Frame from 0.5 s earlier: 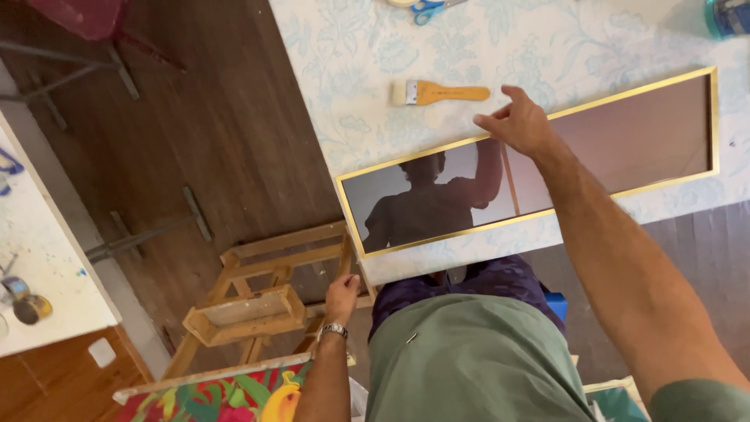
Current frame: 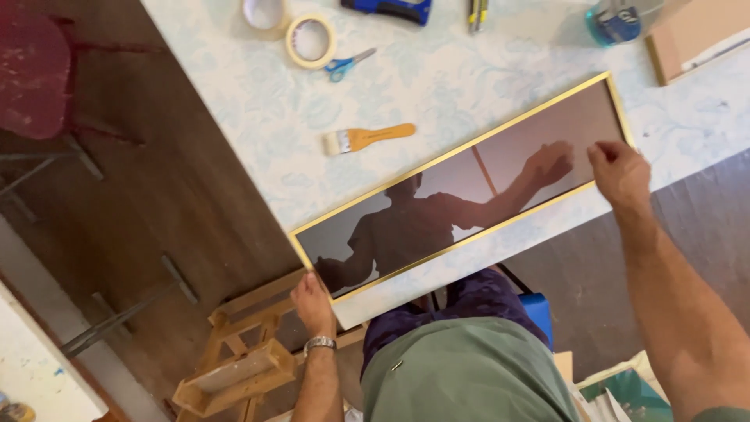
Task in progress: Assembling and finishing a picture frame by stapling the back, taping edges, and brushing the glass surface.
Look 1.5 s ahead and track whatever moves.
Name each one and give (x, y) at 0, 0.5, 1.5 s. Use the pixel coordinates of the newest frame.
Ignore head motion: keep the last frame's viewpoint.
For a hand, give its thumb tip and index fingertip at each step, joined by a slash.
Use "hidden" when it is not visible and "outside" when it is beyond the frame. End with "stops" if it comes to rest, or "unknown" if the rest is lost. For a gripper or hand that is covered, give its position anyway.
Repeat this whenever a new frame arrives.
left hand: (310, 277)/(310, 275) (301, 270)/(320, 284) (285, 273)/(286, 274)
right hand: (593, 147)/(596, 148) (616, 116)/(613, 125) (698, 99)/(702, 93)

